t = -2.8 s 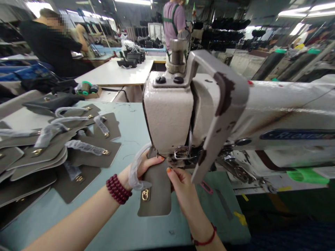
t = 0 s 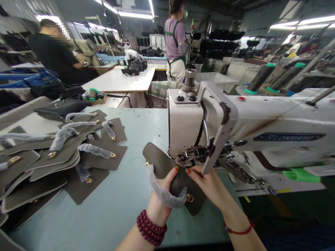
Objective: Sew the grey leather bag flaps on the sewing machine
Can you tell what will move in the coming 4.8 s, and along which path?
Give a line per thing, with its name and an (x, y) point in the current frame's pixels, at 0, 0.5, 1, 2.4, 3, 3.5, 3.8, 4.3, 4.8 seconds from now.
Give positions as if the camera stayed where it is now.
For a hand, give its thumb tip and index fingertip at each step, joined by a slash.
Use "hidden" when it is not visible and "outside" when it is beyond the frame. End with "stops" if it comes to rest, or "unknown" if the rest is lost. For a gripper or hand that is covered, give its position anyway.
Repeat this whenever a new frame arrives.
grey leather bag flap with plastic-wrapped handle: (173, 178) (172, 175) (172, 175) (165, 173) (164, 172) (163, 167) (160, 162) (155, 156) hidden
right hand: (187, 169)/(187, 179) (188, 168)/(185, 177) (187, 171)/(184, 180) (180, 185)/(176, 199) (182, 182)/(177, 197) (179, 176)/(174, 190) (178, 168)/(172, 180) (177, 172)/(172, 183) (179, 180)/(173, 190)

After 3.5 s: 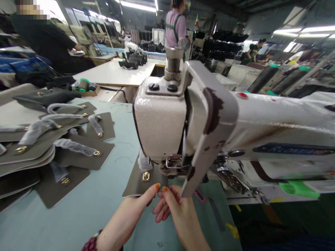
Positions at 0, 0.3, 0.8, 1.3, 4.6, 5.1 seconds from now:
grey leather bag flap with plastic-wrapped handle: (148, 171) (145, 165) (140, 158) hidden (132, 158) (130, 167)
left hand: (158, 185)/(162, 192) (160, 175)/(161, 180) (160, 171)/(162, 171) unknown
right hand: (164, 183)/(157, 199) (164, 173)/(157, 186) (163, 178)/(157, 189) (165, 187)/(158, 197) (253, 203)/(231, 189) (158, 172)/(151, 187)

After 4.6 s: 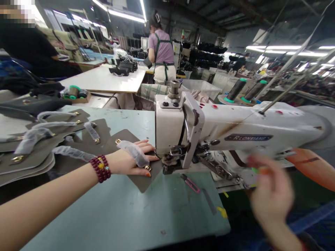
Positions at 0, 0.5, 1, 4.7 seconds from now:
grey leather bag flap with plastic-wrapped handle: (136, 158) (135, 165) (135, 165) (129, 170)
left hand: (150, 174)/(157, 161) (154, 171)/(160, 163) (150, 173)/(155, 164) (158, 170)/(154, 181)
right hand: (228, 175)/(216, 172) (159, 168)/(153, 181) (159, 167)/(153, 181) (163, 177)/(155, 189)

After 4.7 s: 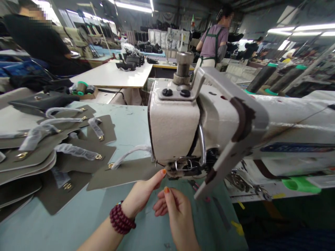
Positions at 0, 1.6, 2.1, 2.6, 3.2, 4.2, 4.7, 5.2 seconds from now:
grey leather bag flap with plastic-wrapped handle: (130, 173) (136, 208) (135, 206) (147, 219) (163, 220) (159, 213) (117, 225) outside
left hand: (162, 174)/(158, 188) (162, 192)/(167, 203) unknown
right hand: (167, 186)/(158, 199) (175, 185)/(170, 195) (160, 173)/(156, 188) (164, 176)/(163, 191) (169, 185)/(178, 201) unknown

